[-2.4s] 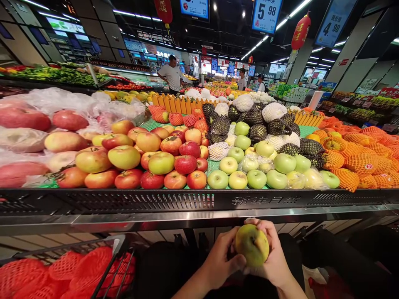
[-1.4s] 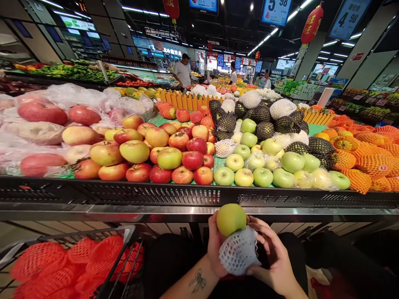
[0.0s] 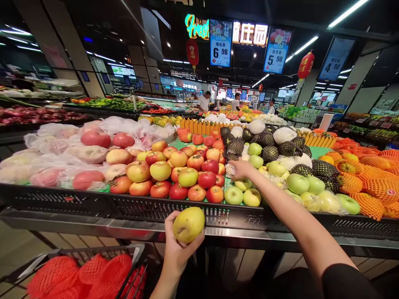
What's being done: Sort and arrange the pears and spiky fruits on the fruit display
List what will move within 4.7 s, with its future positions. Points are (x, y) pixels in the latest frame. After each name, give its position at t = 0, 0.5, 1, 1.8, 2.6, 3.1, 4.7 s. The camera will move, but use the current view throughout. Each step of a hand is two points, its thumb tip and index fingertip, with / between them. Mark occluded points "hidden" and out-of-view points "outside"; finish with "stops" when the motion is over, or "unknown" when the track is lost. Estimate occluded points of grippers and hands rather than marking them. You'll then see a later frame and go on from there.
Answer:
yellow-green apple with a blemish: (189, 225) (190, 225) (240, 162) hidden hidden hidden hidden
small yellow apple: (231, 169) (231, 163) (265, 153) (268, 152) (265, 154) (254, 157) (243, 159)
white foam net: (230, 170) (231, 164) (267, 158) (270, 158) (268, 160) (264, 160) (266, 165)
left hand: (204, 231)/(181, 216) (204, 227)/(180, 215) (237, 173)/(236, 155) (235, 179)/(241, 166) (256, 154)/(262, 153) (260, 165)/(252, 153) (244, 168)/(240, 154)
right hand: (231, 180)/(230, 161) (231, 172)/(234, 158) (258, 158)/(270, 150) (260, 157)/(272, 149) (257, 161)/(264, 151) (253, 167)/(259, 152) (275, 158)/(277, 158)

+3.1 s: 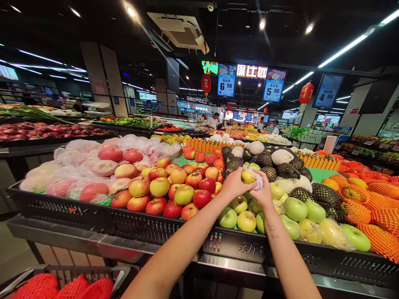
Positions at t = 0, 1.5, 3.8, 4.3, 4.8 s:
small yellow apple: (247, 177) (239, 179) hidden hidden hidden
white foam net: (257, 181) (259, 186) (256, 185) (256, 185) (266, 182)
left hand: (254, 185)/(247, 173) (240, 188)/(237, 173) unknown
right hand: (247, 187)/(253, 173) (270, 179)/(273, 179) (266, 178)/(269, 180) (265, 178)/(268, 180) (280, 181)/(282, 183)

